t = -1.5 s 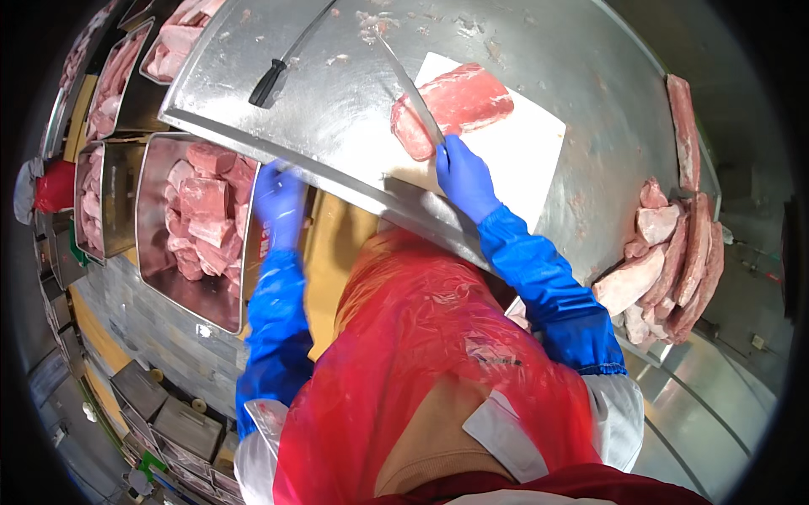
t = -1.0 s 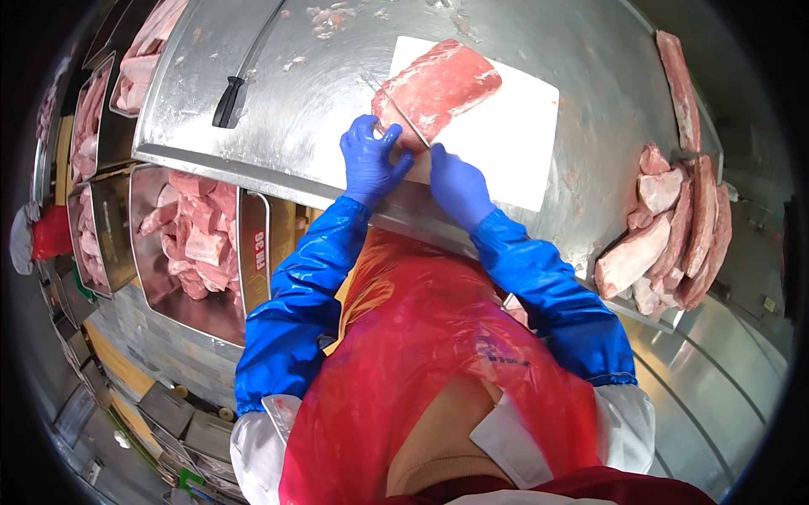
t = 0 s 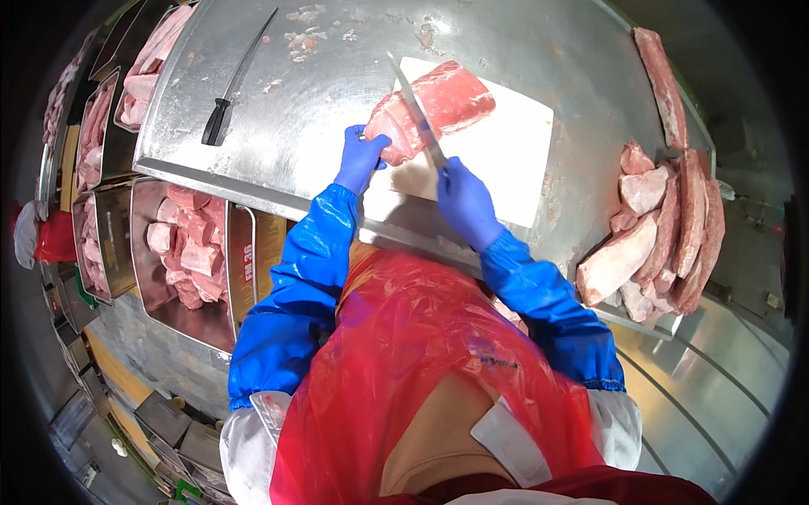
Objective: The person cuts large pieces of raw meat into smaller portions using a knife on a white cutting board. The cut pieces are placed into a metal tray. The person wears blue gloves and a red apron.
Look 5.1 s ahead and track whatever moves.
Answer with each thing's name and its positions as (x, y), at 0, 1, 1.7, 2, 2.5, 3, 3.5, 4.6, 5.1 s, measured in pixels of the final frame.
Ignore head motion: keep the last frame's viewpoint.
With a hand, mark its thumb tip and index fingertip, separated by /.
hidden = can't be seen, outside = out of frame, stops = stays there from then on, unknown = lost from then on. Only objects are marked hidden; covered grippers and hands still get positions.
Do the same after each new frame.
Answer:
large black-handled knife: (423, 126) (434, 182) (480, 152) (234, 185) (488, 206) (608, 301) (616, 255) (506, 140) (407, 98)
short lean pork piece: (432, 110) (455, 129) (421, 157) (172, 232) hidden hidden hidden hidden hidden
small pork end piece: (391, 135) (555, 288) hidden hidden hidden hidden hidden hidden hidden
long fat-covered pork loin: (617, 259) (617, 259) (617, 259) (617, 259) (617, 259) (620, 268) (604, 246) (466, 155) (412, 148)
left hand: (389, 139)/(368, 129) (513, 273)/(545, 234) (425, 166)/(413, 132) (196, 219)/(190, 207) (416, 213)/(426, 208) (607, 246)/(606, 241) (609, 218)/(602, 218) (424, 173)/(430, 146) (433, 199)/(429, 184)
right hand: (442, 177)/(447, 171) (440, 246)/(449, 239) (465, 150)/(461, 142) (247, 202)/(241, 192) (479, 239)/(480, 234) (592, 306)/(597, 299) (605, 257)/(612, 252) (504, 147)/(497, 133) (412, 96)/(407, 96)

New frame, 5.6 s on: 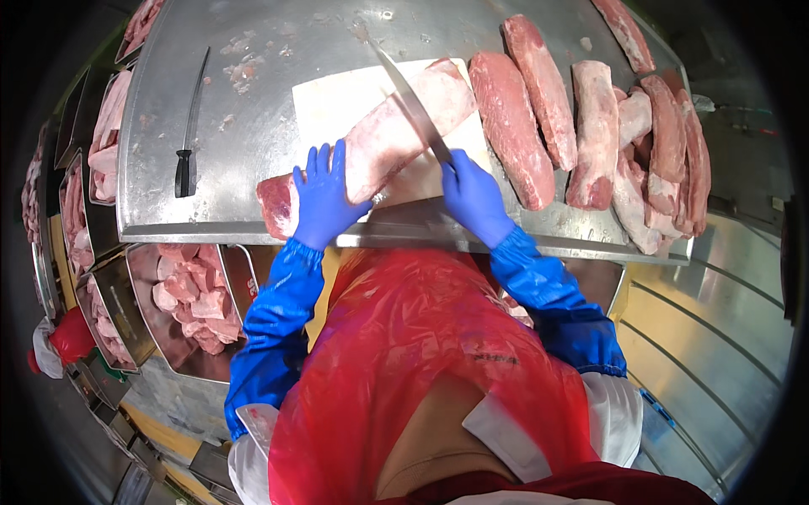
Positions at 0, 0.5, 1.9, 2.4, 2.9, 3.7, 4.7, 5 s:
large black-handled knife: (423, 124) (427, 159) (502, 163) (450, 121) (295, 166) (463, 143) (410, 116) (477, 186)
long fat-covered pork loin: (373, 149) (379, 146) (305, 140) (305, 140) (305, 140) (386, 130) (412, 107) (336, 111)
fat-covered pork portion: hidden hidden (444, 103) (417, 154) (185, 298) hidden hidden hidden
left hand: (368, 201)/(338, 142) (376, 193)/(353, 131) (404, 91)/(381, 70) (415, 155)/(402, 125) (192, 258)/(181, 254) (325, 150)/(307, 127) (394, 160)/(374, 104) (360, 99)/(319, 79)
right hand: (448, 168)/(450, 159) (450, 190)/(450, 194) (499, 202)/(501, 200) (450, 153)/(445, 136) (308, 192)/(308, 186) (459, 178)/(462, 170) (424, 135)/(420, 129) (472, 205)/(472, 200)

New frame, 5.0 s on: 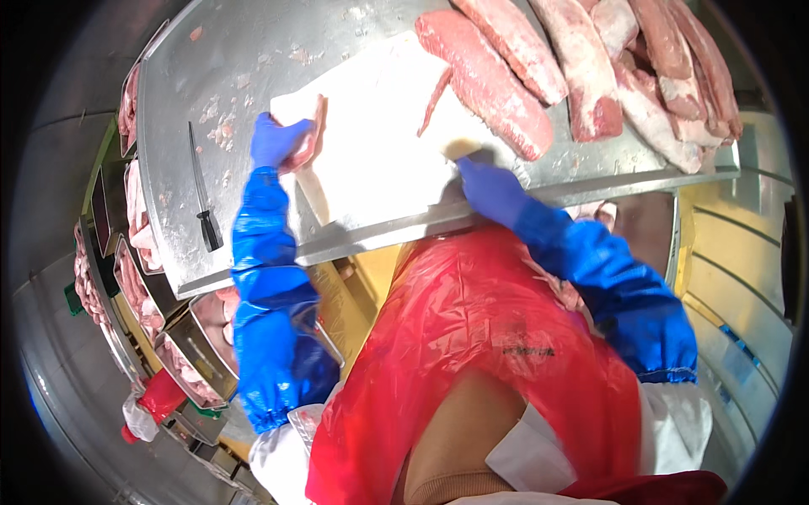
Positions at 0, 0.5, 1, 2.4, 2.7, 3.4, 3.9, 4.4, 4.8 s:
large black-handled knife: (465, 154) (423, 73) (228, 247) (512, 53) (383, 12) (373, 135) (372, 141) (444, 177) (382, 106)
long fat-covered pork loin: (303, 136) (316, 150) (225, 298) hidden hidden hidden hidden hidden hidden
square fat-covered pork portion: (407, 91) (396, 108) (234, 278) hidden hidden hidden hidden hidden hidden
wide lean pork loin: (485, 83) (485, 83) (485, 83) (464, 71) (317, 68) (360, 142) (365, 139) (294, 137) (361, 157)
lean pork portion: hidden hidden hidden hidden hidden hidden hidden (379, 101) (400, 133)
left hand: (321, 117)/(283, 114) (357, 159)/(313, 114) (246, 294)/(215, 293) (445, 63)/(458, 63) (329, 86)/(340, 70) (331, 210)/(304, 191) (365, 190)/(342, 156) (269, 123)/(288, 118) (321, 164)/(339, 146)
right hand: (465, 176)/(465, 170) (411, 78)/(407, 76) (231, 257)/(232, 252) (514, 61)/(497, 52) (384, 10)/(361, 16) (400, 160)/(402, 152) (400, 158)/(397, 152) (479, 195)/(477, 182) (384, 126)/(384, 115)

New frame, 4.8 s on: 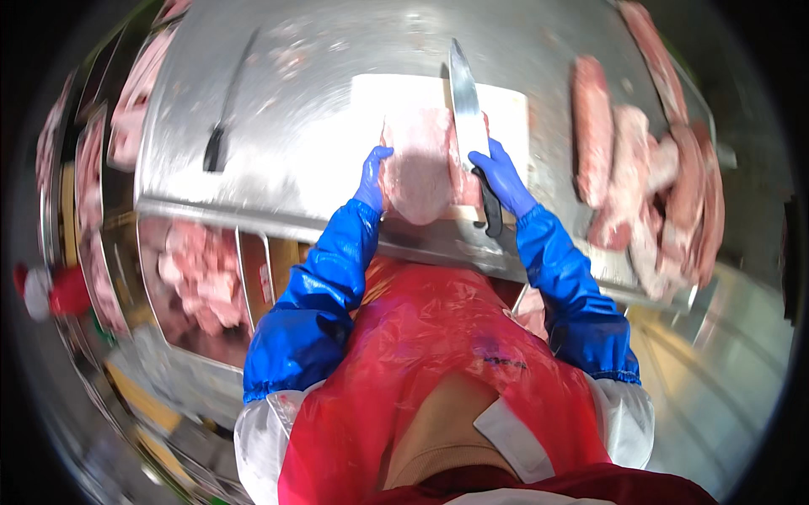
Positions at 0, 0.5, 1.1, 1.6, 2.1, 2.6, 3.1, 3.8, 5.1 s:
large black-handled knife: (473, 136) (214, 228) (616, 193) (594, 145) (564, 165) (497, 151) (462, 189) (484, 216) (297, 113)
wide lean pork loin: (417, 164) (164, 313) hidden hidden hidden hidden hidden hidden hidden
lean pork portion: (465, 164) (179, 273) hidden hidden hidden hidden hidden hidden hidden
narrow pink pork loin: (592, 130) (592, 130) (592, 130) (589, 123) (489, 165) (433, 143) (433, 150) (356, 118) (261, 161)
pink pork portion: hidden hidden hidden hidden hidden hidden hidden (476, 74) (264, 125)
left hand: (385, 150)/(403, 141) (161, 292)/(166, 293) (540, 151)/(539, 147) (576, 144)/(572, 145) (435, 168)/(442, 170) (385, 191)/(363, 128) (405, 184)/(406, 125) (365, 108)/(363, 97) (215, 189)/(229, 154)
right hand: (467, 155)/(466, 143) (243, 222)/(237, 211) (604, 196)/(602, 191) (595, 153)/(589, 148) (564, 173)/(552, 159) (492, 182)/(492, 180) (473, 238)/(475, 228) (494, 252)/(502, 243) (314, 157)/(303, 136)

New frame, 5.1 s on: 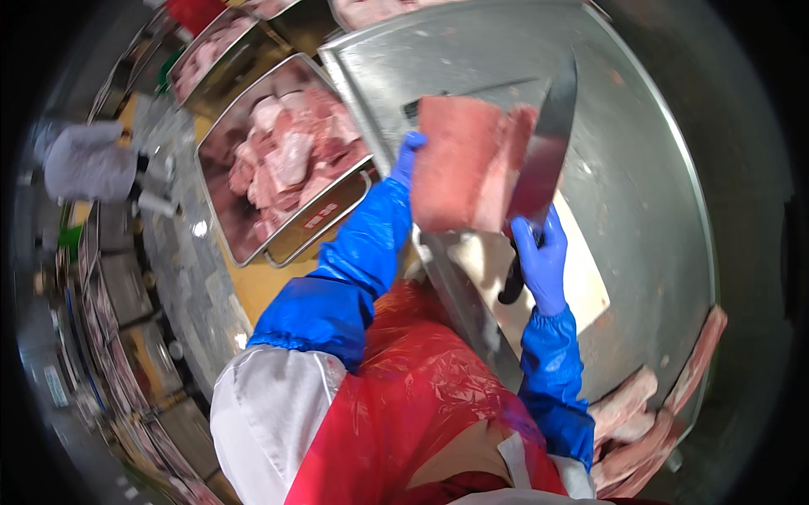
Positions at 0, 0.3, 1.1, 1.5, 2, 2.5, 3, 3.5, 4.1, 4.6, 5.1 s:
large black-handled knife: (535, 189) (338, 181) (607, 434) (587, 411) (582, 338) (584, 292) (547, 315) (536, 314) (535, 242) (516, 259) (506, 283)
narrow pink pork loin: (455, 164) (277, 159) hidden hidden hidden hidden hidden hidden hidden hidden hidden
pink pork portion: (508, 164) (298, 157) hidden hidden hidden hidden hidden hidden hidden hidden hidden
pale pork loin with red end: (622, 401) (613, 405) (595, 413) (570, 380) (555, 292) (545, 260) (539, 271) (526, 244) (536, 255) (536, 268) (535, 270)
left hand: (408, 136)/(441, 130) (261, 177)/(260, 159) (578, 377)/(575, 372) (590, 395)/(590, 379) (581, 312)/(590, 300) (498, 257)/(545, 228) (508, 275)/(554, 247) (518, 277)/(561, 242) (498, 239)/(520, 209) (497, 247)/(519, 225) (499, 254)/(518, 224)
right hand: (512, 224)/(519, 203) (337, 196)/(336, 187) (604, 425)/(605, 422) (581, 411)/(583, 404) (566, 342)/(564, 335) (560, 312)/(569, 311) (530, 336)/(526, 337) (520, 335)/(520, 332) (509, 272)/(517, 274) (491, 291)/(500, 290) (478, 315)/(488, 313)

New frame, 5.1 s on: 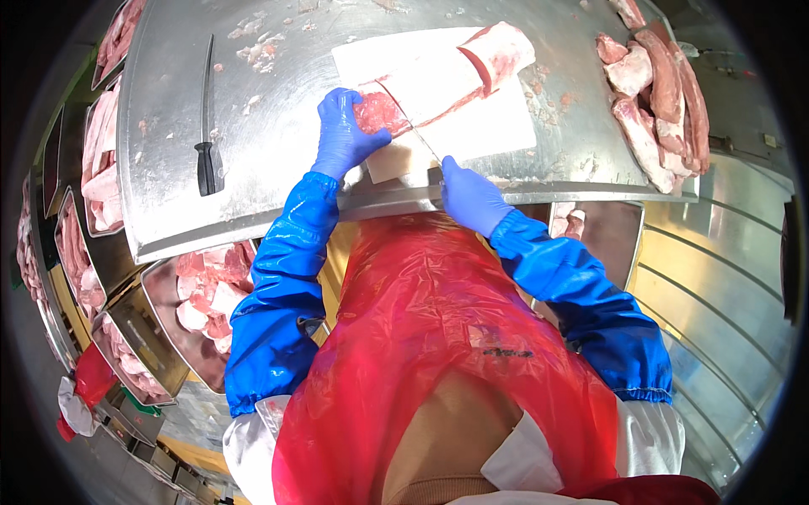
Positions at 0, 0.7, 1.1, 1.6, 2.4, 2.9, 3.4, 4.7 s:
large black-handled knife: (420, 136) (493, 162) (595, 201) (599, 125) (263, 154) (291, 207) (608, 147) (599, 164)
white cutting board: (434, 105) (434, 105) (434, 105) (434, 105) (434, 105) (434, 105) (434, 105) (545, 126)
pale pork loin with red end: (423, 92) (426, 76) (426, 76) (394, 77) (241, 227) hidden hidden hidden
pale fatty pork portion: (498, 56) (498, 56) (498, 56) (498, 56) (253, 208) hidden hidden hidden
red pork end piece: (377, 111) (342, 74) (425, 103) hidden hidden hidden hidden hidden
left hand: (384, 133)/(359, 101) (347, 59)/(317, 44) (415, 89)/(434, 93) (444, 106)/(444, 40) (256, 261)/(205, 240) (366, 283)/(361, 274) (512, 155)/(509, 148) (517, 81)/(479, 48)
right hand: (442, 180)/(445, 168) (496, 213)/(506, 212) (581, 220)/(580, 222) (592, 129)/(587, 125) (274, 161)/(265, 147) (320, 222)/(315, 219) (602, 159)/(602, 154) (590, 175)/(589, 170)

